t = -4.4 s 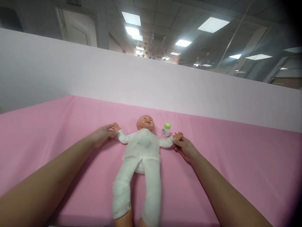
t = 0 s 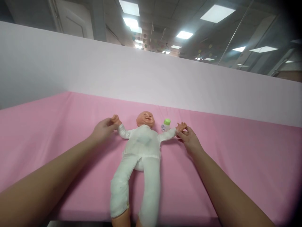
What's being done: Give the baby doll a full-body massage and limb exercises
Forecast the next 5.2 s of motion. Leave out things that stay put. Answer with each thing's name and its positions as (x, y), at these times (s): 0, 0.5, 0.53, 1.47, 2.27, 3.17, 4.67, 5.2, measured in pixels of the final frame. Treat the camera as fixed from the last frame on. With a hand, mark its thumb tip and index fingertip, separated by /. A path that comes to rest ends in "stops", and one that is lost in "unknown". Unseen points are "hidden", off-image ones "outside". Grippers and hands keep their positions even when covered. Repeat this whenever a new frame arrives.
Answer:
right hand: (175, 131)/(179, 125) (168, 142)/(166, 133) (166, 145)/(162, 137) (177, 130)/(178, 129) (168, 132)/(171, 124) (157, 153)/(151, 149) (177, 132)/(181, 131) (172, 129)/(178, 126)

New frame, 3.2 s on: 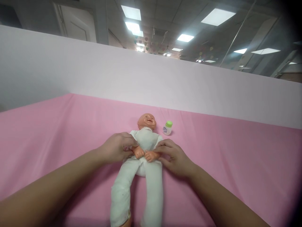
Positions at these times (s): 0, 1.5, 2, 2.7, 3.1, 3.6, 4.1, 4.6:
left hand: (133, 153)/(140, 148) (121, 148)/(126, 137) (129, 162)/(138, 148) (132, 162)/(146, 153) (130, 169)/(149, 163) (131, 144)/(141, 138) (133, 176)/(147, 174) (130, 146)/(141, 140)
right hand: (160, 157)/(153, 153) (179, 135)/(183, 134) (174, 132)/(180, 129) (172, 133)/(176, 125) (178, 136)/(184, 133) (159, 143)/(155, 137) (180, 132)/(180, 132) (166, 137)/(167, 126)

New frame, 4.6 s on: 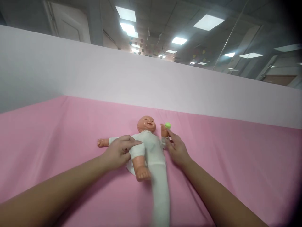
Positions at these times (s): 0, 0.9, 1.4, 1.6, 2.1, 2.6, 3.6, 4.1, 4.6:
left hand: (132, 150)/(142, 144) (141, 184)/(150, 182) (134, 148)/(141, 144) (134, 150)/(142, 146) (145, 196)/(153, 195) (134, 148)/(139, 150) (138, 155)/(143, 152) (138, 155)/(144, 152) (143, 182)/(146, 181)
right hand: (167, 140)/(167, 129) (177, 136)/(180, 135) (159, 144)/(154, 138) (163, 141)/(160, 134) (177, 137)/(184, 133) (161, 145)/(158, 137) (173, 136)/(178, 128) (166, 140)/(167, 132) unknown

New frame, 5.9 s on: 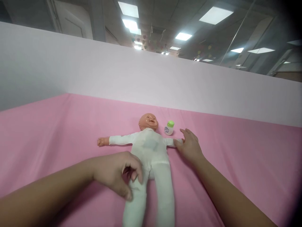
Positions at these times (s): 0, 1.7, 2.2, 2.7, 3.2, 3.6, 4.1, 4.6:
baby doll in white outfit: (150, 158) (144, 157) (144, 158) (145, 157) (146, 158) (144, 159) (143, 157) (145, 159)
left hand: (134, 200)/(143, 184) (137, 157)/(143, 141) (135, 150)/(133, 127) (129, 132)/(128, 125) (140, 154)/(145, 141) (128, 131)/(126, 123) (127, 130)/(125, 124) (141, 155)/(145, 141)

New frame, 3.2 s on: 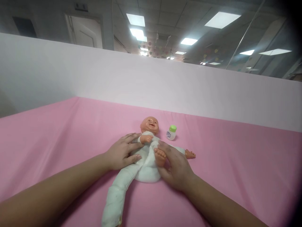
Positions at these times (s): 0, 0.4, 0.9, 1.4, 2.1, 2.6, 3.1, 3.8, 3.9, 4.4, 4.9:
left hand: (140, 158)/(146, 145) (129, 134)/(128, 126) (128, 133)/(127, 127) (140, 159)/(145, 145) (122, 129)/(118, 125) (137, 151)/(139, 132) (138, 148)/(140, 133) (122, 130)/(120, 130) (124, 130)/(122, 127) (141, 159)/(147, 140) (122, 128)/(121, 125)
right hand: (161, 160)/(156, 148) (157, 184)/(157, 173) (136, 226)/(142, 224) (161, 160)/(160, 146) (146, 221)/(153, 224) (160, 188)/(160, 177) (161, 162)/(158, 150) outside outside/(145, 223) (158, 155)/(156, 144) (148, 211)/(147, 209)

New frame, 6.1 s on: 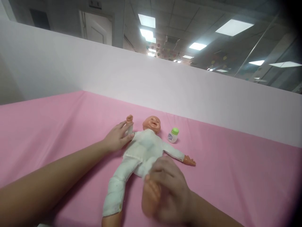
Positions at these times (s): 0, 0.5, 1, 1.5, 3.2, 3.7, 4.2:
baby doll in white outfit: (142, 157) (143, 156) (144, 156) (143, 157) (136, 153) (141, 153) (146, 156)
left hand: (133, 134)/(133, 123) (130, 131)/(129, 122) (140, 146)/(144, 132) (125, 128)/(124, 128) unknown
right hand: (150, 194)/(149, 182) (157, 194)/(155, 181) (161, 157)/(161, 143) outside/(138, 216) (160, 155)/(158, 145) (173, 151)/(169, 144) (171, 148)/(171, 145)

